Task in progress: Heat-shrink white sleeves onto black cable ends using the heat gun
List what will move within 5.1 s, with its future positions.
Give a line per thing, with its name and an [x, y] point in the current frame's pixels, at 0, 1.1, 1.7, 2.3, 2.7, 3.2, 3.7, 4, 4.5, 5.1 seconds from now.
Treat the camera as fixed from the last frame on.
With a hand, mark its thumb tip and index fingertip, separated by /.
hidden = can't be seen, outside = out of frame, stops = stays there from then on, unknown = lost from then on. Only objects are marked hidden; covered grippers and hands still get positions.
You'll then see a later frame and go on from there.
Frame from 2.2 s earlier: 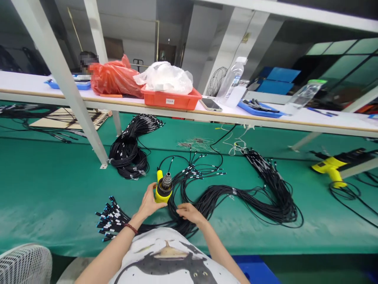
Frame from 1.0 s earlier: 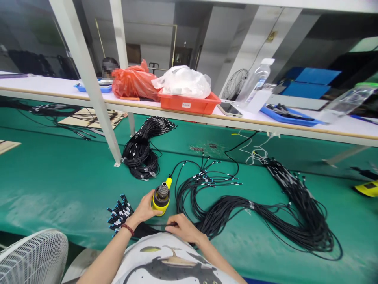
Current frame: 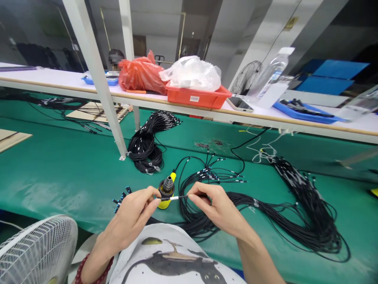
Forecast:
black cable with white sleeve: [174, 198] [170, 178] [170, 176] [170, 177] [170, 177] [169, 177] [169, 177] [169, 176] hidden hidden
left hand: [157, 200]/[160, 202] [163, 172]/[158, 183] [163, 174]/[162, 177] [164, 174]/[162, 179] [164, 172]/[160, 182] [162, 171]/[158, 184] [161, 170]/[156, 185] [161, 172]/[161, 177] [139, 214]/[145, 211] [158, 211]/[158, 214]
right hand: [189, 195]/[191, 204] [176, 177]/[181, 183] [178, 177]/[177, 182] [179, 178]/[177, 182] [179, 179]/[177, 182] [178, 178]/[177, 182] [177, 178]/[177, 185] [179, 177]/[178, 181] [189, 212]/[193, 218] [170, 224]/[164, 210]

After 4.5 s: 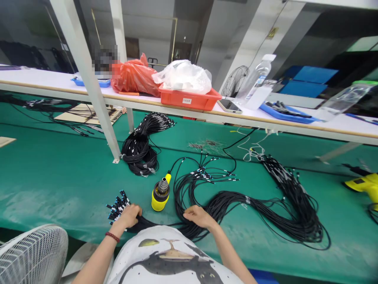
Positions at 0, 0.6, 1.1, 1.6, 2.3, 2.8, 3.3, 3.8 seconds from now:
black cable with white sleeve: hidden [153, 211] [161, 203] [161, 181] [165, 180] stops
left hand: [135, 218]/[140, 214] [153, 213]/[153, 216] [158, 203]/[159, 207] [157, 182]/[150, 190] [158, 176]/[153, 187] [158, 177]/[156, 181] [157, 174]/[154, 184] [157, 175]/[155, 179]
right hand: [185, 212]/[189, 218] [166, 225]/[160, 212] [180, 201]/[180, 205] [175, 179]/[178, 183] [171, 178]/[177, 183] [171, 178]/[177, 182] [174, 178]/[172, 182] [174, 178]/[171, 181]

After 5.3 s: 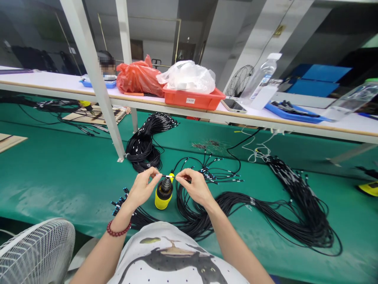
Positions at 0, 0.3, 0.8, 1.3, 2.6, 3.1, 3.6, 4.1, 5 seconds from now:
black cable with white sleeve: [168, 176] [167, 176] [167, 177] [168, 177] [168, 176] [173, 169] hidden hidden hidden
black cable with white sleeve: hidden hidden hidden hidden hidden hidden hidden [135, 208] [166, 195]
left hand: [161, 174]/[160, 179] [158, 173]/[158, 178] [159, 172]/[158, 178] [161, 172]/[157, 184] [162, 174]/[163, 175] [156, 170]/[155, 162] [138, 212]/[143, 212] [140, 210]/[141, 212] [168, 196]/[163, 202]
right hand: [177, 176]/[176, 180] [175, 177]/[174, 182] [176, 176]/[174, 185] [177, 175]/[178, 185] [176, 176]/[178, 183] [182, 170]/[181, 176] [184, 198]/[182, 197] [178, 206]/[177, 207] [174, 197]/[173, 201]

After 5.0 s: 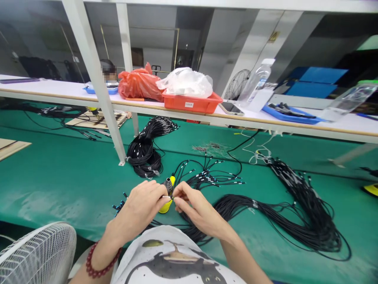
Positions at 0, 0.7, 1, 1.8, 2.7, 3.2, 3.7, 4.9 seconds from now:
black cable with white sleeve: [167, 196] [170, 181] stops
left hand: [168, 197]/[164, 203] [162, 178]/[157, 190] [163, 176]/[159, 185] [162, 175]/[160, 183] [162, 173]/[160, 185] [162, 175]/[160, 183] [161, 175]/[160, 181] [162, 173]/[157, 187]
right hand: [175, 198]/[174, 202] [176, 179]/[181, 184] [175, 177]/[180, 181] [176, 178]/[175, 182] [177, 179]/[176, 183] [177, 180]/[176, 183] [177, 179]/[176, 184] [178, 179]/[178, 187]

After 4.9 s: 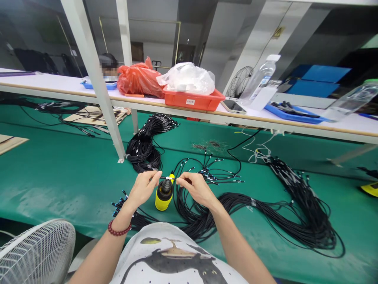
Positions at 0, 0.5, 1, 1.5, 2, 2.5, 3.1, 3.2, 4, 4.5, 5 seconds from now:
black cable with white sleeve: [168, 177] [189, 161] hidden hidden hidden hidden hidden hidden hidden hidden hidden
black cable with white sleeve: hidden hidden hidden [129, 198] [146, 203] [172, 193] [169, 180] stops
left hand: [162, 172]/[157, 186] [152, 171]/[152, 170] [136, 210]/[139, 215] [136, 209]/[137, 210] [151, 203]/[148, 211] [162, 194]/[161, 197] [162, 176]/[156, 188] [162, 175]/[156, 186] [163, 176]/[161, 180] [162, 172]/[158, 184] [162, 172]/[159, 184]
right hand: [177, 178]/[178, 186] [189, 169]/[188, 172] [187, 204]/[185, 202] [189, 202]/[186, 200] [188, 201]/[181, 196] [181, 189]/[186, 198] [175, 179]/[182, 183] [175, 178]/[182, 183] [175, 177]/[177, 182] stops

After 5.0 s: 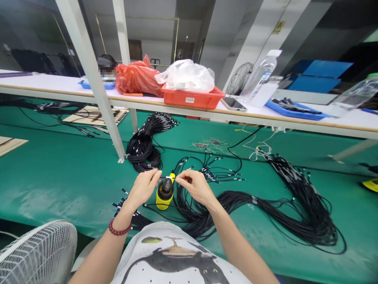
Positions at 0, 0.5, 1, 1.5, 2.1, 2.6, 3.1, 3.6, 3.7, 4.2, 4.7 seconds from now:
black cable with white sleeve: hidden hidden hidden hidden hidden hidden hidden [125, 200] [128, 199] [169, 194] [171, 180]
left hand: [162, 171]/[159, 183] [162, 172]/[159, 180] [162, 173]/[159, 177] [162, 172]/[158, 180] [158, 170]/[158, 174] [139, 210]/[143, 211] [139, 207]/[142, 205] [125, 203]/[123, 209] [128, 200]/[123, 206] [170, 192]/[166, 200] [163, 177]/[157, 188]
right hand: [177, 178]/[176, 183] [177, 179]/[176, 183] [175, 179]/[175, 182] [175, 179]/[176, 184] [177, 175]/[177, 180] [193, 202]/[194, 202] [191, 198]/[190, 196] [202, 194]/[199, 193] [201, 192]/[197, 191] [180, 193]/[182, 200] [177, 179]/[184, 184]

